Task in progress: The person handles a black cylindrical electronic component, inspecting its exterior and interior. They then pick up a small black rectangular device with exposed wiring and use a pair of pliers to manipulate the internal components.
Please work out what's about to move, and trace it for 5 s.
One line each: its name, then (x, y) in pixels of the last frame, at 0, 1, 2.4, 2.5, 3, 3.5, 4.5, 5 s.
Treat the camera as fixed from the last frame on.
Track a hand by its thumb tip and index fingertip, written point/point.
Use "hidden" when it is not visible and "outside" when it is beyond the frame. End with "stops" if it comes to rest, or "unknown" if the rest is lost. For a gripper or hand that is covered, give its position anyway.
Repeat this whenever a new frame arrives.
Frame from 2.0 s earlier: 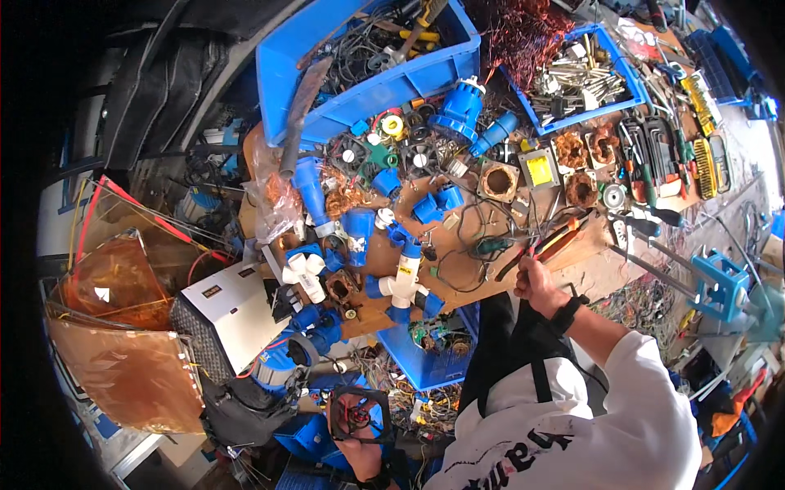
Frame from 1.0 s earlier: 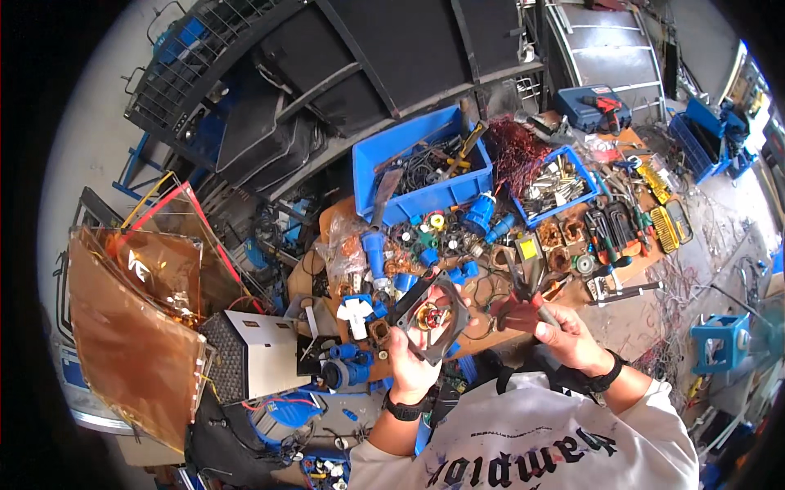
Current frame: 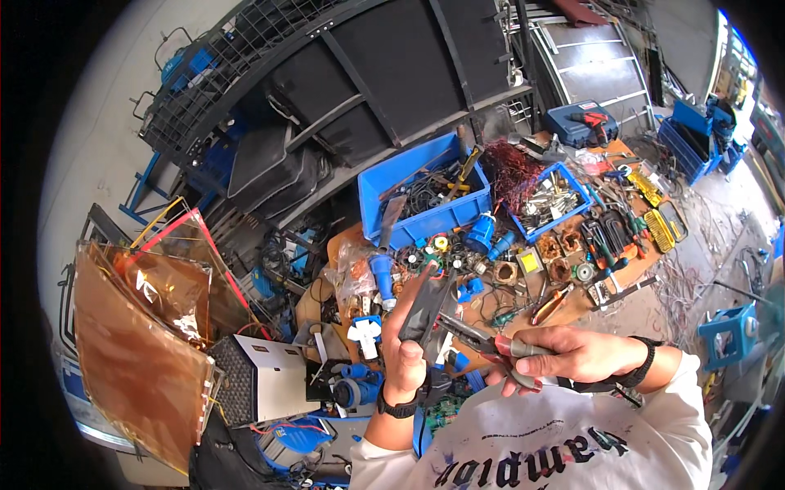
black square fan frame with exposed wiring: (428, 316) (431, 323) (458, 305) (459, 308) (451, 308) (465, 307) stops
long-nose pliers with red and grey handles: (493, 347) (492, 351) (524, 336) (524, 337) (516, 333) (516, 344) (531, 332) (526, 329)
left hand: (409, 350)/(426, 273) (399, 354)/(427, 287) (429, 324)/(462, 272) (436, 327)/(460, 273) (423, 326)/(457, 278) (419, 333)/(466, 269) (427, 318)/(467, 271) (431, 320)/(461, 269)
right hand: (518, 365)/(491, 360) (512, 359)/(494, 380) (545, 344)/(511, 346) (546, 344)/(513, 351) (537, 336)/(510, 353) (539, 337)/(505, 363) (548, 363)/(522, 336) (540, 359)/(519, 336)

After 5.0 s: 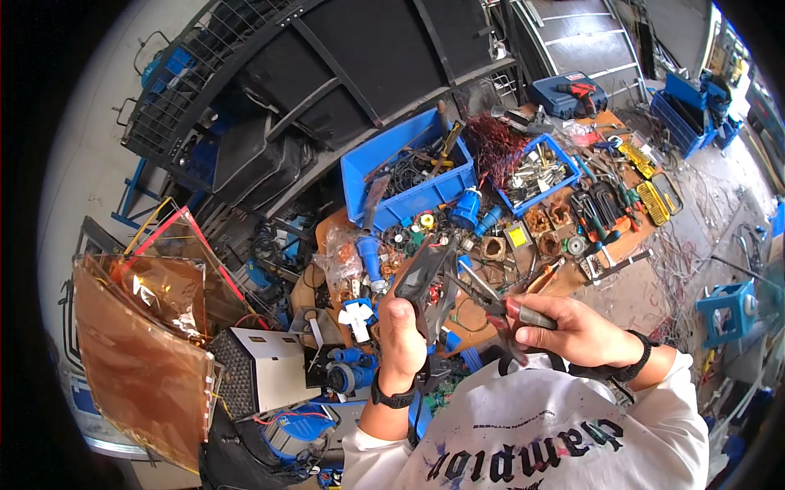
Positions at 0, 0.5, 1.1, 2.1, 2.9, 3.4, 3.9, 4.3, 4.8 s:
long-nose pliers with red and grey handles: (500, 310) (491, 325) (486, 309) (492, 317) (482, 325) (477, 315) (482, 322) (476, 321) (475, 321)
left hand: (388, 305)/(428, 248) (401, 310)/(425, 242) (411, 308)/(412, 241) (371, 305)/(410, 253) (395, 320)/(407, 256) (358, 309)/(404, 257) (379, 323)/(415, 256) (379, 317)/(413, 263) (374, 315)/(413, 261)
right hand: (515, 342)/(496, 317) (513, 359)/(482, 335) (520, 345)/(491, 319) (530, 354)/(502, 312) (512, 360)/(494, 327) (504, 353)/(480, 322) (510, 352)/(487, 334) (498, 350)/(489, 343) (492, 347)/(483, 347)

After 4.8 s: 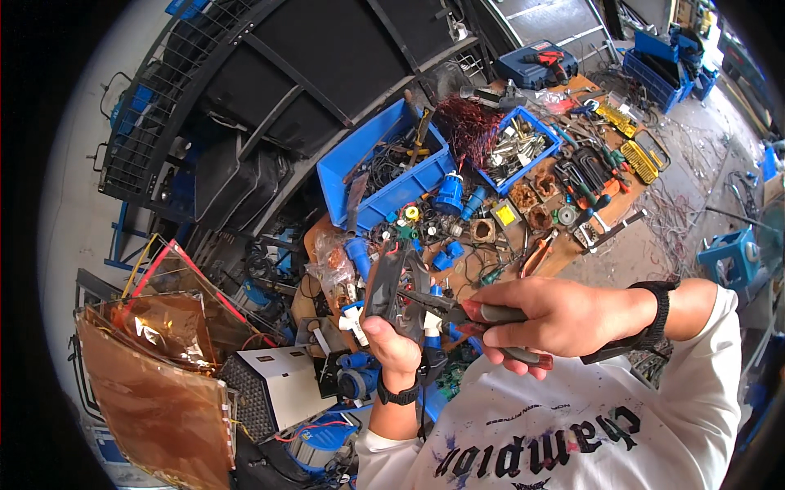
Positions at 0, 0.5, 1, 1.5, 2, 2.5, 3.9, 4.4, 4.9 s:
long-nose pliers with red and grey handles: (464, 315) (475, 314) (496, 311) (478, 312) (474, 310) (470, 302) (473, 292) (477, 307) (468, 304)
left hand: (357, 324)/(393, 260) (378, 324)/(399, 256) (325, 314)/(372, 255) (322, 314)/(390, 250) (319, 314)/(387, 246) (346, 325)/(396, 248) (336, 335)/(381, 259) (344, 345)/(378, 262) (353, 344)/(382, 252)
right hand: (486, 341)/(477, 341) (506, 324)/(473, 337) (522, 337)/(490, 326) (507, 340)/(476, 322) (507, 339)/(477, 315) (508, 337)/(480, 305) (498, 322)/(489, 298) (499, 342)/(493, 325) (497, 333)/(490, 305)

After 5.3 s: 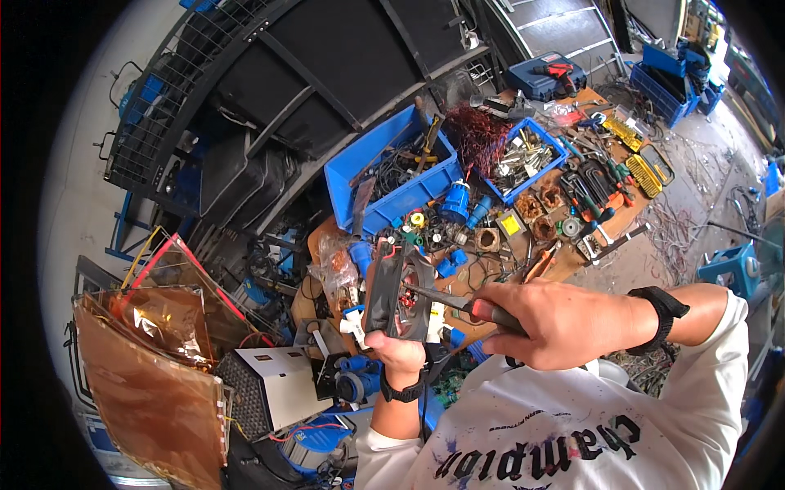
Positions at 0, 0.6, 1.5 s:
black square fan frame with exposed wiring: (397, 294) (391, 296) (411, 284)
long-nose pliers with red and grey handles: (472, 306) (462, 301) (483, 289)
left hand: (355, 344)/(386, 256) (346, 340)/(383, 257) (364, 294)/(402, 250)
right hand: (494, 344)/(485, 313) (494, 316)/(494, 296) (508, 297)/(500, 274)

